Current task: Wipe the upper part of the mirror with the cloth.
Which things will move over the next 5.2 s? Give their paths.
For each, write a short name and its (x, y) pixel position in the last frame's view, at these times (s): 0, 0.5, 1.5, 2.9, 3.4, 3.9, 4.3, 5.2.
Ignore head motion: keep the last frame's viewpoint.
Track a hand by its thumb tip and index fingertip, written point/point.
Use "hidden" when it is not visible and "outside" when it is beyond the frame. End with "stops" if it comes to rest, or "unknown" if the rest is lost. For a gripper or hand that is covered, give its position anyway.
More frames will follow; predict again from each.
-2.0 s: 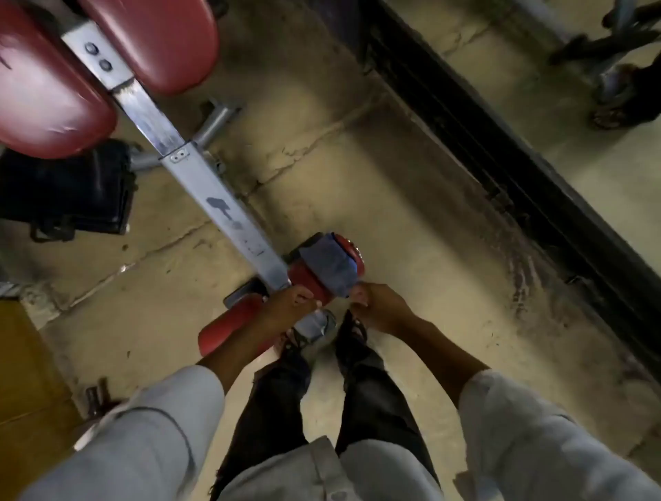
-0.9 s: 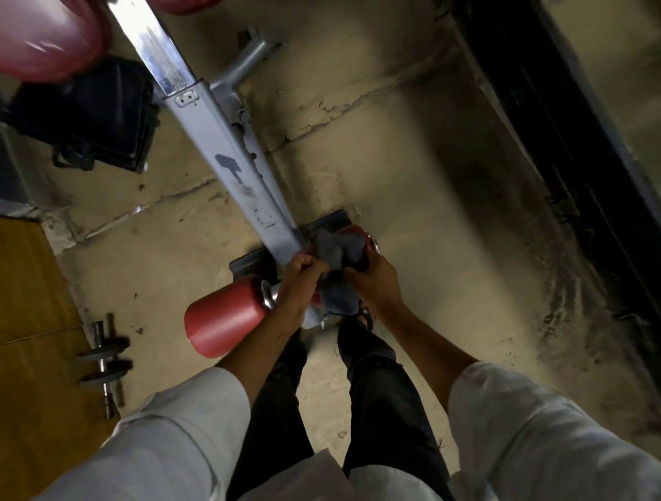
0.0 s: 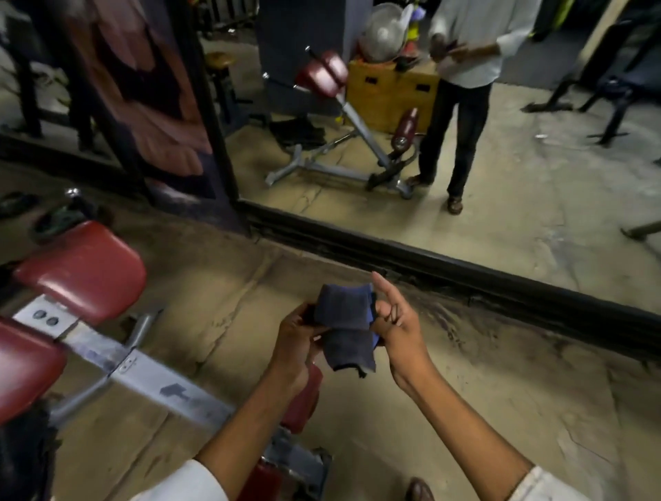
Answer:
grey-blue cleaning cloth: (346, 326) (567, 343) outside outside outside outside hidden outside
left hand: (329, 331)/(334, 312) (541, 310)/(571, 332) outside outside outside outside outside outside
right hand: (369, 326)/(370, 283) (583, 314)/(583, 285) outside outside outside unknown

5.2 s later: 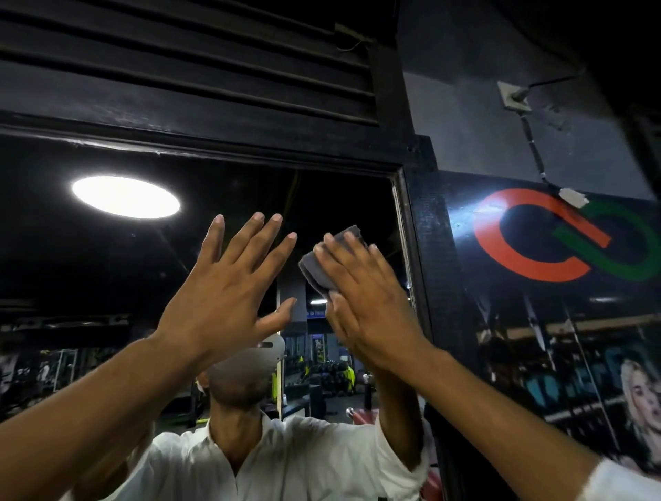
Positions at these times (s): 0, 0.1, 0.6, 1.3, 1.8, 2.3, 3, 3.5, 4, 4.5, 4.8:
grey-blue cleaning cloth: (335, 260) (341, 236) (342, 295) (314, 201) (285, 191) (237, 189) (187, 277) (276, 364) (340, 388) (342, 452) (296, 323)
left hand: (291, 297)/(284, 234) (291, 298)/(284, 234) (290, 299)/(283, 235) (185, 272)/(176, 208) (147, 262)/(148, 203) (153, 332)/(129, 241) (144, 342)/(113, 257) (214, 329)/(202, 261) (279, 399)/(281, 326) (273, 405)/(280, 333) (215, 391)/(216, 316)
right hand: (332, 292)/(323, 244) (345, 250)/(340, 206) (342, 316)/(334, 274) (302, 206)/(315, 175) (267, 195)/(286, 161) (220, 200)/(231, 164) (167, 306)/(154, 260) (288, 393)/(257, 344) (340, 423)/(333, 366) (341, 481)/(326, 417) (296, 351)/(298, 296)

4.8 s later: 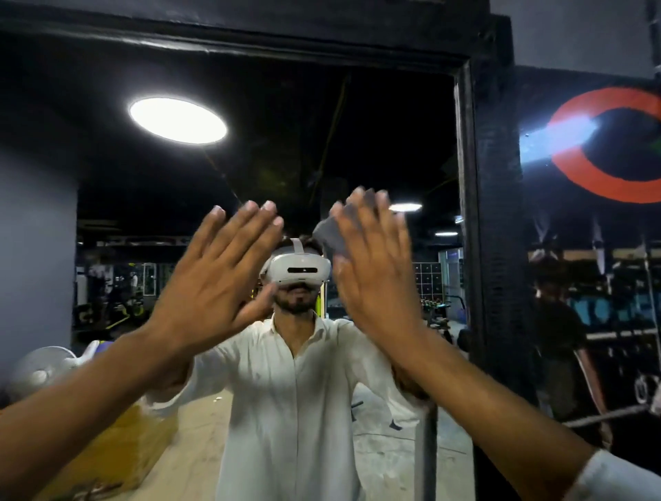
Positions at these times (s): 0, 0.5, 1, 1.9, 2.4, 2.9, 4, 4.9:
grey-blue cleaning cloth: (346, 227) (237, 196) (171, 117) (202, 313) (305, 282) (296, 200) (66, 95) outside
left hand: (276, 279)/(274, 217) (147, 226)/(141, 163) (82, 186)/(73, 125) (161, 292)/(187, 231) (221, 278)/(224, 212) (197, 264)/(203, 204) outside outside
right hand: (345, 252)/(348, 202) (241, 224)/(228, 169) (167, 138)/(162, 82) (220, 334)/(179, 291) (316, 311)/(295, 258) (299, 214)/(305, 166) (58, 109)/(53, 54) outside

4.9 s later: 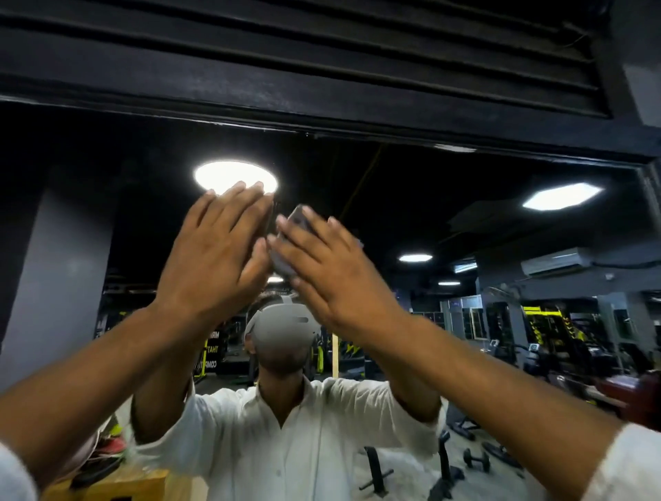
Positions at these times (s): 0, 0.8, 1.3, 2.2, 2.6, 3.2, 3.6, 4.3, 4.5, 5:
grey-blue cleaning cloth: (305, 240) (432, 206) (479, 243) (365, 219) (256, 305) (271, 180) (182, 267) (202, 157) (187, 247) (278, 307)
left hand: (262, 237)/(264, 195) (341, 297)/(341, 242) (369, 314)/(367, 260) (246, 298)/(240, 229) (204, 290)/(212, 229) (162, 293)/(164, 228) (161, 291)/(163, 226) (156, 294)/(163, 235) (157, 298)/(161, 237) (230, 329)/(241, 268)
right hand: (291, 272)/(274, 227) (438, 216)/(440, 178) (482, 269)/(484, 224) (368, 224)/(366, 187) (271, 328)/(238, 280) (277, 188)/(267, 153) (189, 285)/(165, 244) (198, 161)/(203, 135) (192, 265)/(182, 221) (295, 325)/(270, 280)

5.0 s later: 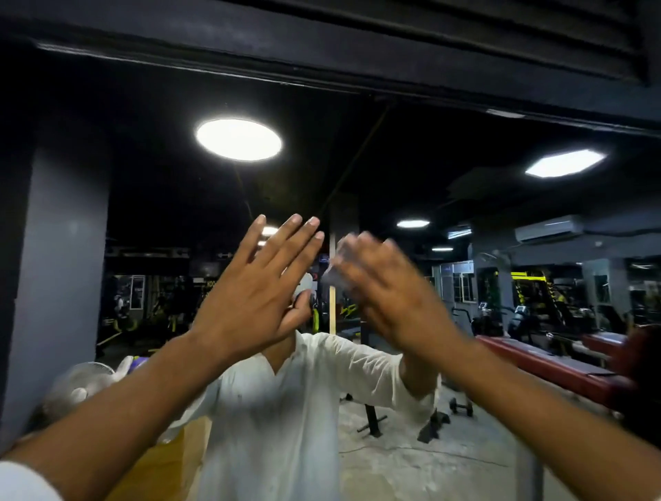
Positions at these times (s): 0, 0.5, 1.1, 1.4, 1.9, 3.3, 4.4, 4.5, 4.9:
grey-blue cleaning cloth: (349, 267) (396, 183) (331, 116) (275, 99) (235, 171) (143, 160) (43, 159) outside (69, 78)
left hand: (307, 286)/(311, 232) (301, 288)/(307, 232) (153, 245)/(148, 176) (149, 248)/(143, 180) (152, 259)/(152, 194) (18, 210)/(13, 139) outside outside outside
right hand: (363, 283)/(343, 243) (403, 200)/(396, 160) (331, 123)/(335, 98) (276, 106)/(280, 74) (244, 187)/(240, 144) (151, 174)/(132, 133) (54, 183)/(42, 128) outside (63, 99)/(80, 59)

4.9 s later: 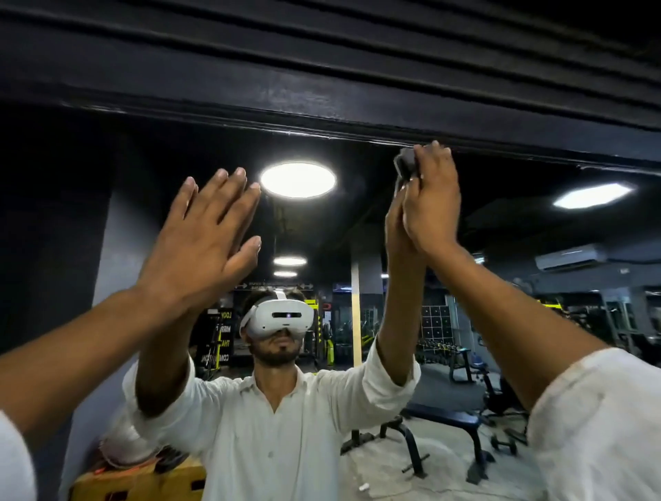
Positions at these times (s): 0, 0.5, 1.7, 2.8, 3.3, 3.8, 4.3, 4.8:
grey-blue cleaning cloth: (413, 162) (393, 170) (307, 322) (327, 148) (244, 164) (242, 250) (237, 307) (195, 243)
left hand: (257, 235)/(251, 181) (278, 271)/(281, 214) (274, 300)/(272, 241) (193, 240)/(189, 182) (190, 242)/(184, 183) (180, 297)/(180, 235) (180, 328)/(180, 263) (89, 235)/(67, 167)
right hand: (416, 177)/(416, 148) (395, 186)/(394, 151) (318, 343)/(298, 305) (332, 162)/(334, 130) (248, 184)/(242, 144) (245, 281)/(246, 235) (242, 344)/(238, 295) (204, 279)/(187, 230)

